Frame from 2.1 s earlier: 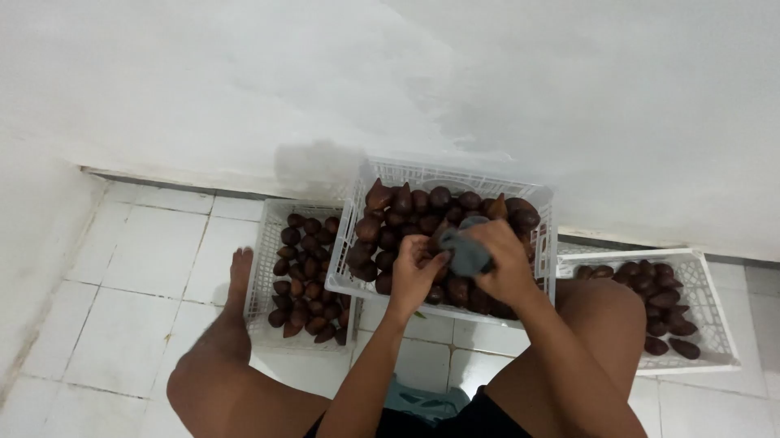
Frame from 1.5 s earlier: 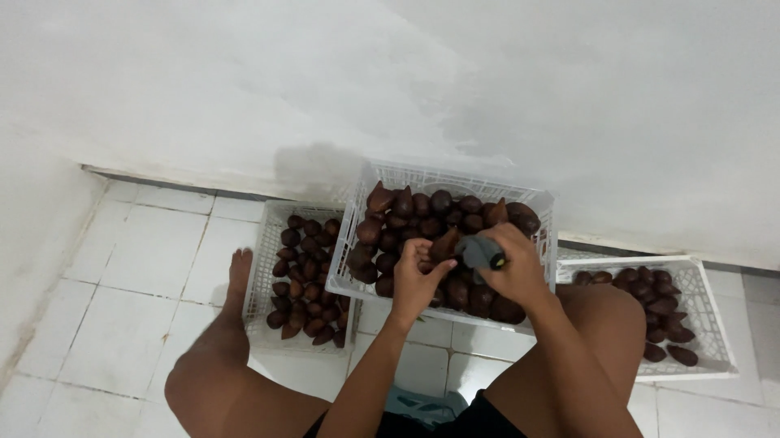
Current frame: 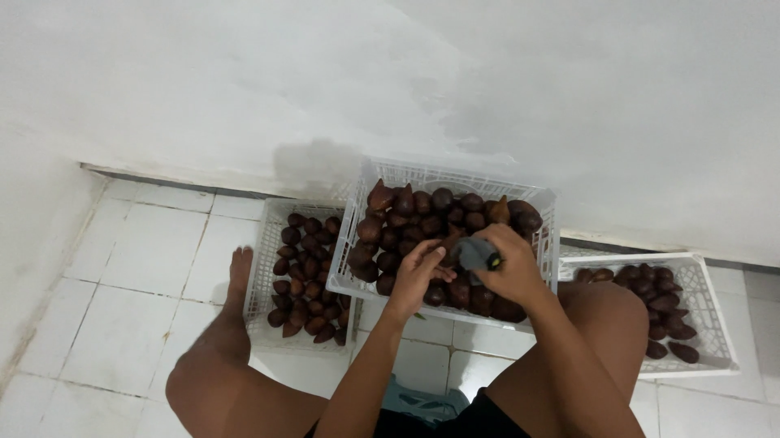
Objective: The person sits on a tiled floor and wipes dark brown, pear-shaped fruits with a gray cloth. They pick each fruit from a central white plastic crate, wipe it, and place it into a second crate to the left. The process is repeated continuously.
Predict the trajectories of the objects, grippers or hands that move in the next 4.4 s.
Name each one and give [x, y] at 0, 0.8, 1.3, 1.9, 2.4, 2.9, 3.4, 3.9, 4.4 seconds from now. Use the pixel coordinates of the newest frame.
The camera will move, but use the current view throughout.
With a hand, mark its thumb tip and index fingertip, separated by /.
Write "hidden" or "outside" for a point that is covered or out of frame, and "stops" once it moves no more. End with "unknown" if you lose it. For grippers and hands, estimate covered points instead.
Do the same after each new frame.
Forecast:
gray cloth: [475, 253] [484, 234] [453, 254] [497, 229] [456, 236] [478, 233] [467, 237] [490, 231] [458, 237]
left hand: [442, 251]/[449, 245] [444, 255]/[450, 243] [445, 257]/[455, 255] [459, 267]/[454, 251] [452, 260]/[445, 241] [449, 257]/[439, 243] [452, 257]/[450, 245] [449, 258]/[446, 251] [457, 268]/[447, 256]
right hand: [473, 260]/[470, 239] [478, 244]/[489, 218] [433, 277]/[444, 238] [526, 205]/[517, 226] [463, 230]/[456, 224] [502, 211]/[486, 219] [459, 229]/[472, 233] [492, 209]/[501, 226] [450, 241]/[457, 224]

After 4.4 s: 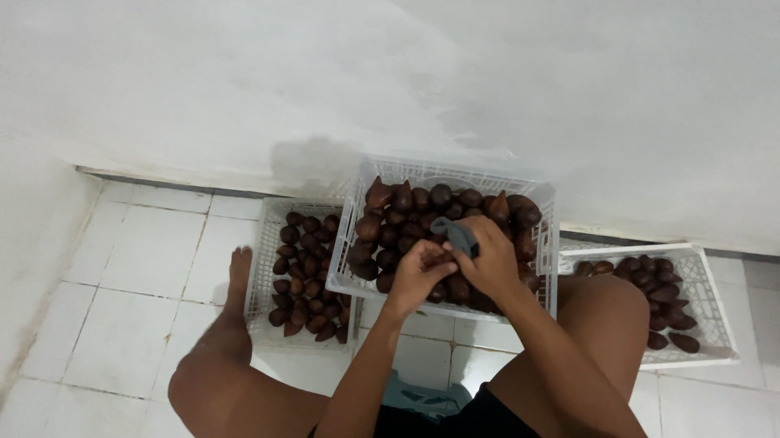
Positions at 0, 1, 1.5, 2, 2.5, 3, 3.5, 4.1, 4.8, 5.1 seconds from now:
gray cloth: [456, 235] [450, 235] [494, 212] [439, 239] [463, 225] [477, 224] [471, 226] [457, 244] [286, 256] [275, 292]
dark brown pear-shaped fruit: hidden hidden [434, 229] [445, 241] [457, 253] [455, 245] [461, 256] [436, 247] [263, 260] [256, 296]
left hand: [456, 266]/[445, 253] [444, 257]/[442, 253] [431, 248]/[431, 242] [436, 253]/[437, 247] [455, 264]/[456, 257] [449, 258]/[447, 249] [455, 266]/[455, 260] [421, 257]/[416, 244] [180, 254]/[201, 238] [174, 258]/[179, 247]
right hand: [448, 239]/[455, 222] [444, 244]/[444, 216] [490, 230]/[508, 201] [442, 260]/[433, 230] [465, 219]/[474, 230] [474, 228]/[484, 211] [477, 213]/[478, 235] [442, 259]/[459, 218] [265, 267]/[287, 234] [249, 299]/[279, 276]

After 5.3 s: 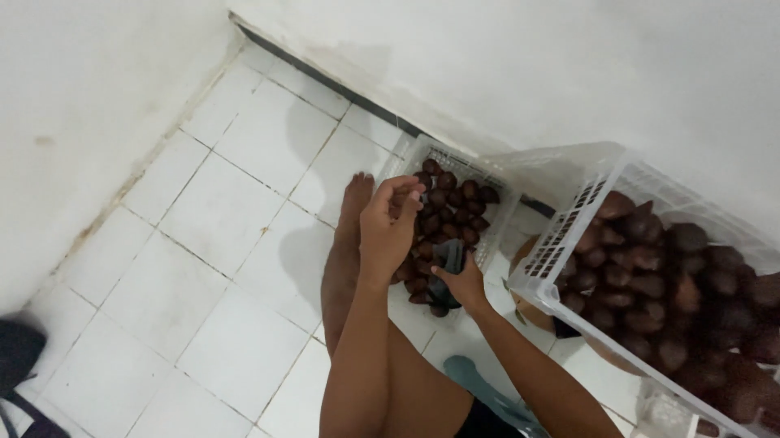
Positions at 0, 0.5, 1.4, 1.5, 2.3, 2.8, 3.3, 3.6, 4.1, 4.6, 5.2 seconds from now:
gray cloth: [446, 268] [417, 278] [436, 285] [448, 296] outside outside outside outside outside outside outside
left hand: [412, 192]/[417, 179] [416, 188]/[422, 176] [435, 204]/[430, 198] [447, 213]/[440, 205] [696, 303]/[694, 308] [764, 336]/[764, 312] [741, 346]/[756, 315] [736, 345]/[749, 319] [723, 329]/[738, 321] [743, 318]/[721, 274] [740, 283]/[724, 253]
right hand: [430, 264]/[458, 248] [403, 283]/[427, 269] [431, 281]/[443, 258] [451, 288]/[449, 263] outside outside outside outside outside [772, 326]/outside [763, 311]/outside

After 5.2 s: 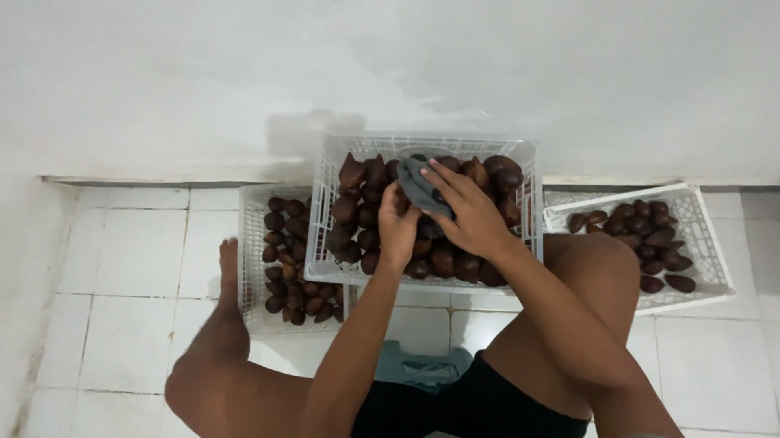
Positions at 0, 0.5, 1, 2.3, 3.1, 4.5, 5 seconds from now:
gray cloth: [422, 184] [440, 184] [454, 184] [467, 191] [465, 193] [457, 191] [399, 215]
dark brown pear-shaped fruit: hidden [415, 188] [430, 187] [427, 191] [420, 205] [406, 212] [405, 213]
left hand: [425, 192]/[412, 175] [428, 196]/[410, 175] [432, 197]/[421, 181] [429, 207]/[418, 179] [428, 214]/[425, 196] [380, 185]/[405, 193] [376, 193]/[401, 198]
right hand: [426, 209]/[423, 172] [436, 187]/[440, 165] [453, 179]/[450, 169] [475, 174]/[473, 167] [468, 178]/[468, 173] [454, 188]/[458, 162] [402, 254]/[387, 201]

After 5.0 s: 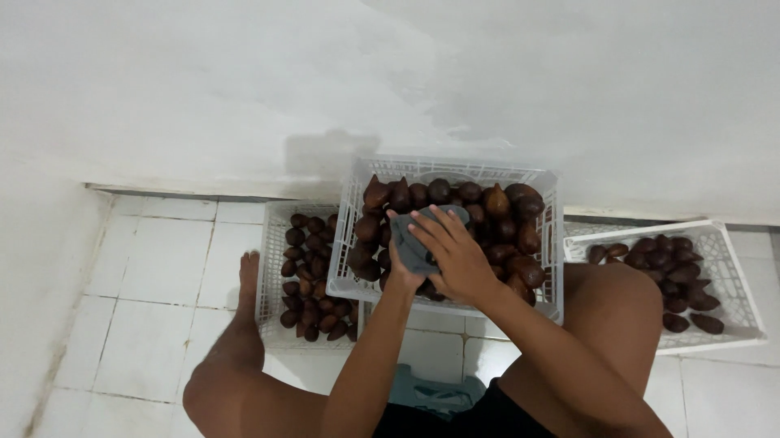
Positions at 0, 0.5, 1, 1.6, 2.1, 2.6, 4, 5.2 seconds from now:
gray cloth: [420, 238] [474, 211] [408, 244] [471, 207] [438, 214] [418, 241] [421, 243] [420, 235]
dark brown pear-shaped fruit: [424, 237] [422, 238] [420, 234] [418, 230] [421, 236] hidden [389, 240] [410, 254]
left hand: [396, 216]/[421, 223] [386, 212]/[426, 220] [402, 216]/[423, 224] [395, 210]/[419, 216] [393, 208]/[427, 214] [401, 211]/[427, 222] [394, 243]/[387, 229] [427, 252]/[417, 246]
right hand: [422, 277]/[409, 225] [487, 184]/[481, 195] [418, 265]/[404, 228] [475, 202]/[478, 193] [439, 215]/[438, 211] [428, 251]/[421, 219] [436, 252]/[422, 223] [426, 240]/[419, 218]

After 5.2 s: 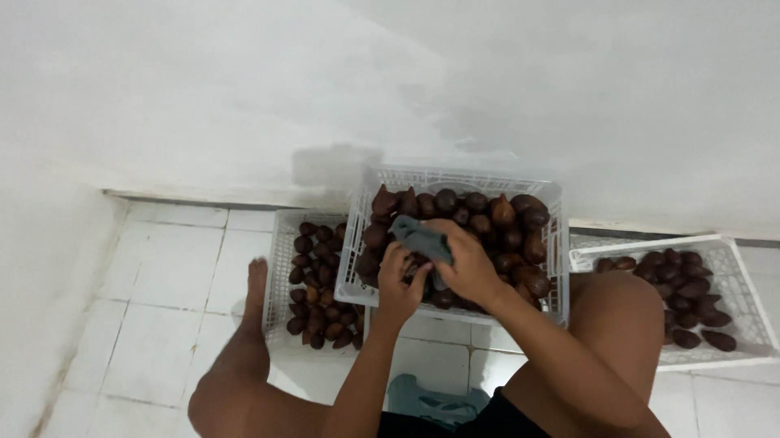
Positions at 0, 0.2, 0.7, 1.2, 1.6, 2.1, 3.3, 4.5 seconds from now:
gray cloth: [423, 242] [447, 224] [406, 260] [439, 239] [443, 232] [428, 253] [423, 252] [437, 237]
dark brown pear-shaped fruit: [413, 260] [422, 246] [422, 248] [423, 250] [424, 245] [414, 263] hidden [420, 249]
left hand: [430, 258]/[420, 253] [421, 257]/[410, 239] [420, 254]/[411, 244] [424, 260]/[422, 246] [425, 247]/[420, 234] [432, 262]/[433, 259] [425, 262]/[421, 255] [419, 251]/[421, 234]
right hand: [429, 247]/[423, 226] [455, 215]/[451, 217] [419, 301]/[396, 249] [448, 238]/[432, 237] [448, 227]/[441, 227] [430, 248]/[421, 243] [426, 255]/[420, 237] [436, 231]/[432, 231]

